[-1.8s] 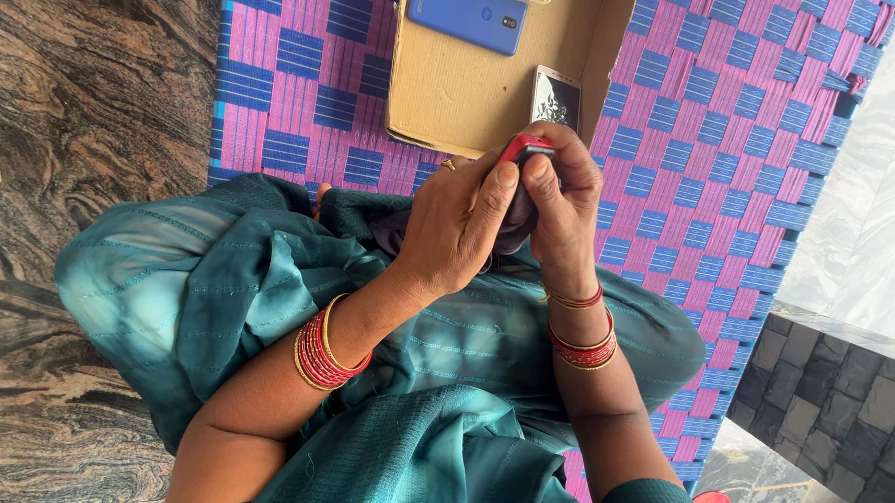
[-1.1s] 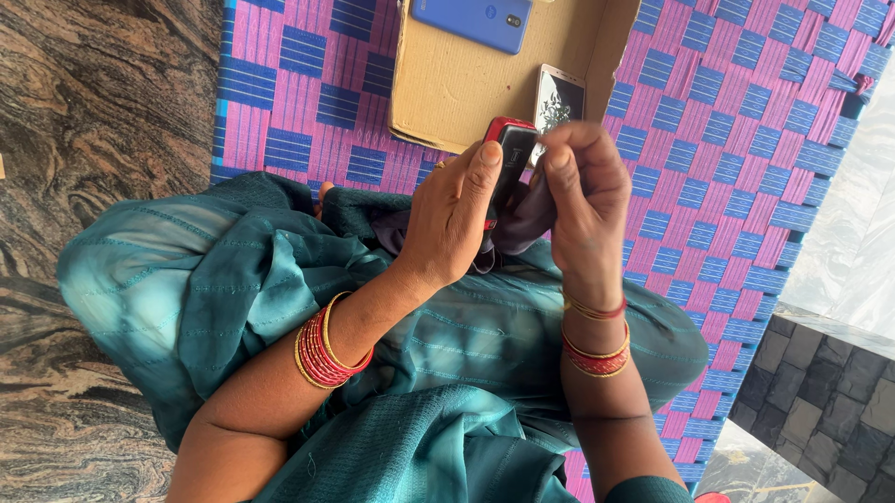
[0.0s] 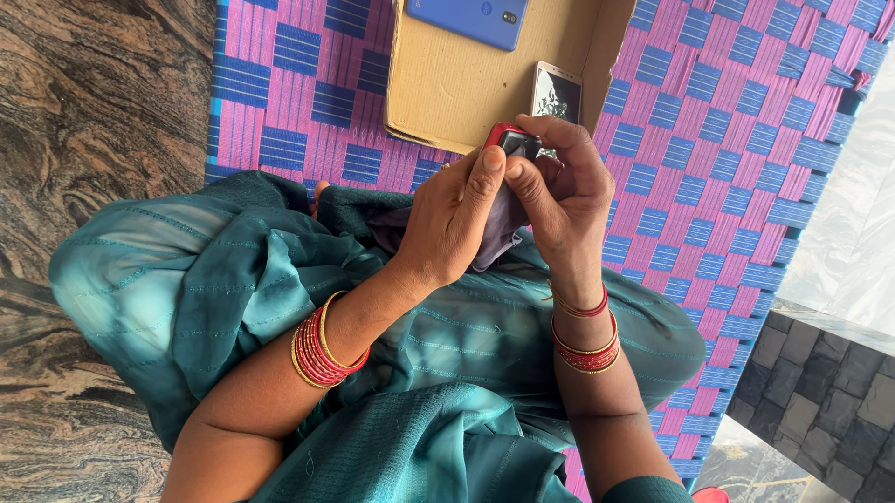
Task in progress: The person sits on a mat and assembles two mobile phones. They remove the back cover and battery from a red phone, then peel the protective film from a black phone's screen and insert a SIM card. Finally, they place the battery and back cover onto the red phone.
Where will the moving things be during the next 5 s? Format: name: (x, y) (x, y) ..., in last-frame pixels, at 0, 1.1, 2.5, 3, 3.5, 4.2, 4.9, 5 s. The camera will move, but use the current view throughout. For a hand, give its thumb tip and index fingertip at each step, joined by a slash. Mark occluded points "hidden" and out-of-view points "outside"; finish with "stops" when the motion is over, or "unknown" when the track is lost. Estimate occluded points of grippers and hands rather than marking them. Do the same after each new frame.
red keypad phone: (508, 161) (500, 162) (486, 180) (382, 230) (462, 198) (459, 188) (451, 178) (447, 177)
black phone back cover: (516, 155) (513, 157) hidden (384, 236) (466, 200) (461, 188) (455, 179) (451, 177)
dark purple cloth: (495, 229) (500, 230) (524, 244) (470, 286) (493, 248) (494, 225) (486, 212) (486, 214)
left hand: (492, 153)/(510, 174) (505, 159)/(513, 166) (484, 184)/(475, 205) (374, 211)/(376, 215) (441, 165)/(471, 174) (439, 134)/(484, 149) (421, 124)/(471, 136) (415, 123)/(472, 134)
right hand: (511, 167)/(528, 127) (512, 171)/(529, 135) (538, 156)/(537, 157) (451, 210)/(450, 191) (490, 170)/(512, 155) (462, 171)/(504, 130) (428, 214)/(473, 133) (439, 211)/(472, 139)

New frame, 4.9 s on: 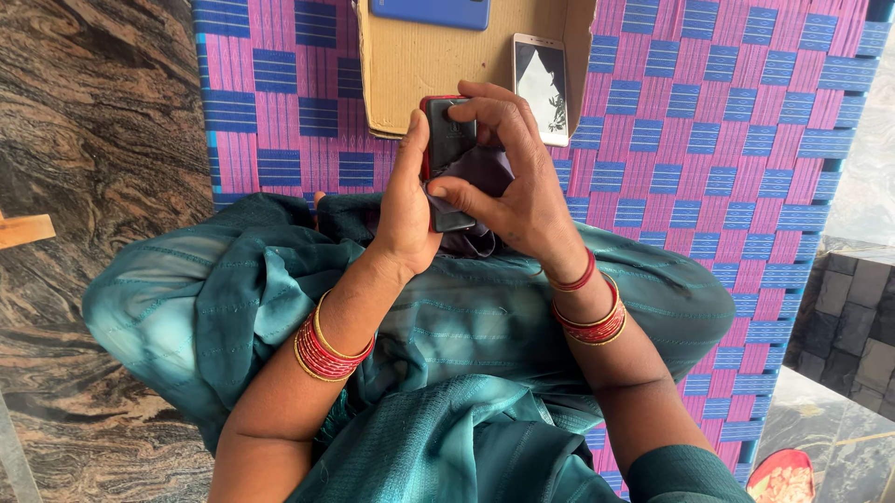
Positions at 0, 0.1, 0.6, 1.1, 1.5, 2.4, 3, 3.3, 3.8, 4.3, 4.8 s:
red keypad phone: (446, 162) (442, 161) (444, 163) (440, 160) (419, 148) (419, 144) (411, 149) (400, 147) (393, 147) (427, 156) (417, 151)
black phone back cover: (450, 162) (446, 161) (448, 162) (443, 160) (423, 147) (426, 143) (417, 148) (404, 147) (396, 146) (431, 156) (422, 150)
dark purple cloth: (482, 189) (482, 190) (477, 188) (470, 204) (455, 215) (445, 222) (438, 237) (431, 239) (434, 230) (469, 179) (439, 245)
left hand: (410, 116)/(463, 118) (404, 117)/(463, 116) (405, 117)/(461, 115) (398, 113)/(460, 108) (367, 106)/(435, 98) (377, 114)/(444, 107) (358, 110)/(435, 106) (341, 106)/(432, 99) (329, 114)/(412, 101) (374, 112)/(459, 116) (366, 114)/(439, 107)
right hand: (428, 200)/(456, 115) (438, 195)/(456, 121) (437, 210)/(456, 125) (456, 199)/(463, 111) (443, 183)/(471, 164) (425, 199)/(451, 183) (421, 231)/(440, 202) (438, 221)/(454, 193) (438, 214)/(457, 187) (527, 132)/(544, 122) (447, 226)/(455, 209)

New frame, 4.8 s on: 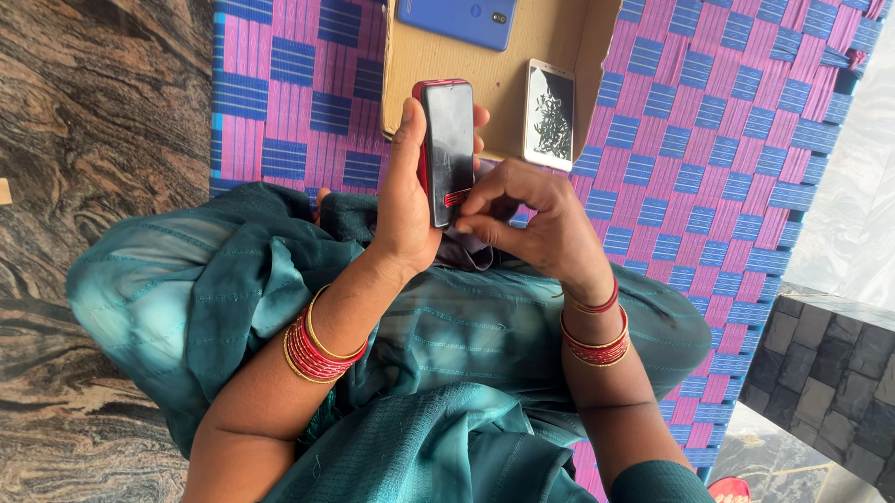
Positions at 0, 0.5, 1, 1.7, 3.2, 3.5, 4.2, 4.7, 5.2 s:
red keypad phone: (445, 151) (475, 162) (513, 152) (505, 160) (475, 142) (477, 137) (469, 141) (466, 140) (456, 128)
black phone back cover: (450, 151) (479, 163) (524, 157) hidden (482, 135) (484, 128) (481, 135) (477, 135) (466, 124)
left hand: (402, 108)/(470, 111) (450, 126)/(502, 128) (511, 166)/(511, 136) (521, 202)/(507, 119) (485, 141)/(473, 117) (499, 161)/(470, 110) (491, 173)/(476, 106) (491, 177)/(477, 114) (482, 158)/(462, 102)
right hand: (465, 228)/(475, 212) (510, 159)/(542, 113) (517, 180)/(525, 125) (529, 184)/(522, 115) (526, 188)/(504, 133) (519, 182)/(506, 139) (475, 185)/(489, 116) (473, 183)/(488, 120) (481, 176)/(481, 124)

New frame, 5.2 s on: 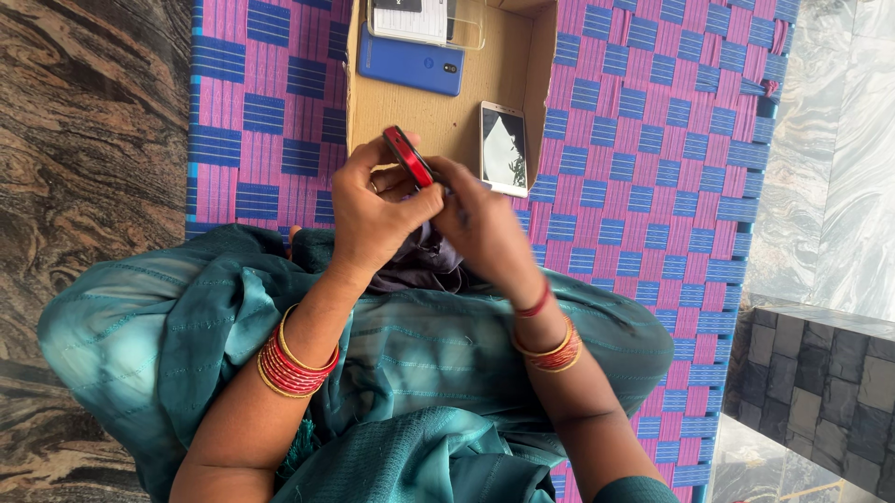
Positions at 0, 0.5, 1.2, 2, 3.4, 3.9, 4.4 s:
red keypad phone: (413, 165) (421, 176) (417, 165) (417, 165) (451, 189) (457, 196) (450, 195)
black phone back cover: (421, 161) (426, 170) (427, 162) (427, 161) (462, 186) hidden hidden
left hand: (438, 189)/(416, 142) (440, 191)/(419, 150) (444, 190)/(416, 143) (440, 192)/(416, 137) (473, 218)/(456, 150) (475, 230)/(456, 154) (467, 222)/(445, 149)
right hand: (440, 206)/(435, 160) (467, 216)/(443, 176) (463, 222)/(440, 161) (444, 220)/(437, 165) (462, 220)/(467, 155) (470, 214)/(466, 149) (468, 210)/(456, 143)

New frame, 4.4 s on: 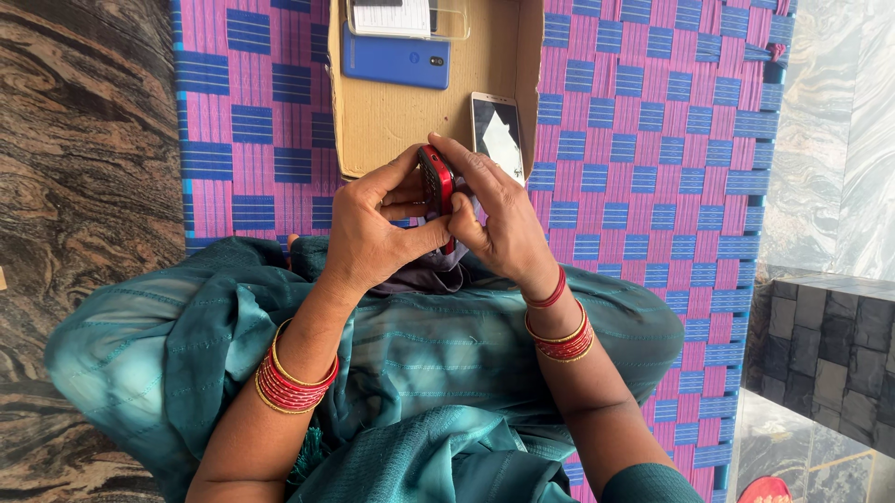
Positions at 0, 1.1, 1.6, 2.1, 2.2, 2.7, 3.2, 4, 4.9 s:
red keypad phone: (438, 189) (433, 190) (418, 177) (420, 175) (406, 171) (395, 195) (400, 174) (409, 179) (397, 172)
black phone back cover: hidden hidden (425, 172) (427, 172) (422, 174) (400, 185) (409, 172) (415, 171) (405, 166)
left hand: (457, 215)/(431, 141) (453, 213)/(433, 157) (431, 192)/(407, 132) (436, 193)/(411, 145) (428, 196)/(403, 153) (411, 214)/(393, 177) (424, 199)/(407, 159) (421, 194)/(412, 146) (416, 189)/(398, 143)
right hand: (457, 202)/(439, 134) (449, 198)/(428, 148) (446, 220)/(438, 171) (456, 210)/(439, 164) (441, 218)/(427, 167) (423, 229)/(405, 191) (428, 214)/(422, 168) (470, 178)/(443, 153) (436, 224)/(428, 176)

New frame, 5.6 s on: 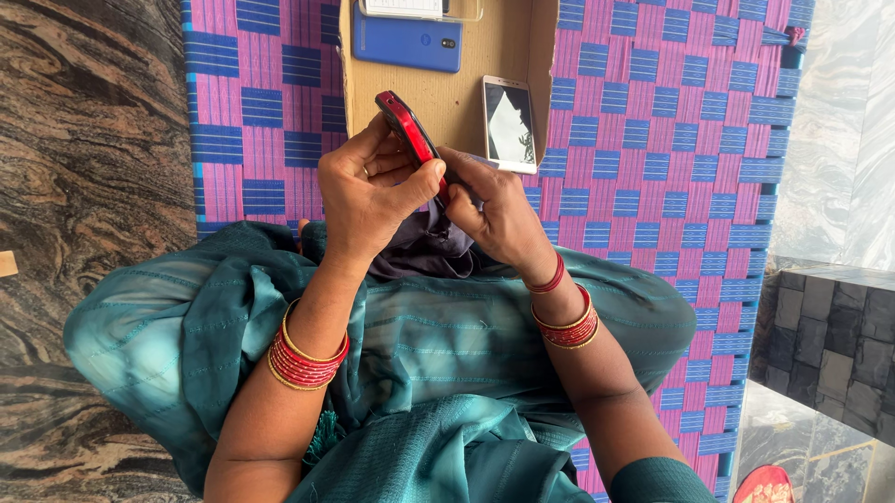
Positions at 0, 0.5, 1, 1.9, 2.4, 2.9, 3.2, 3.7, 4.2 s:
red keypad phone: (415, 142) (410, 138) (434, 162) (450, 173) (438, 175) (439, 172) (438, 173) (438, 180) (409, 173)
black phone back cover: (425, 138) (420, 135) (444, 159) hidden hidden hidden hidden (470, 181) (478, 176)
left hand: (439, 162)/(422, 139) (434, 163)/(420, 134) (454, 188)/(441, 121) (467, 213)/(452, 137) (449, 200)/(439, 130) (454, 190)/(437, 131) (455, 189)/(437, 133) (449, 184)/(450, 169) (410, 155)/(420, 145)
right hand: (456, 192)/(437, 151) (446, 192)/(430, 147) (495, 175)/(502, 175) (476, 187)/(463, 128) (471, 190)/(454, 129) (466, 189)/(450, 124) (466, 189)/(447, 126) (492, 165)/(464, 133) (486, 148)/(473, 117)

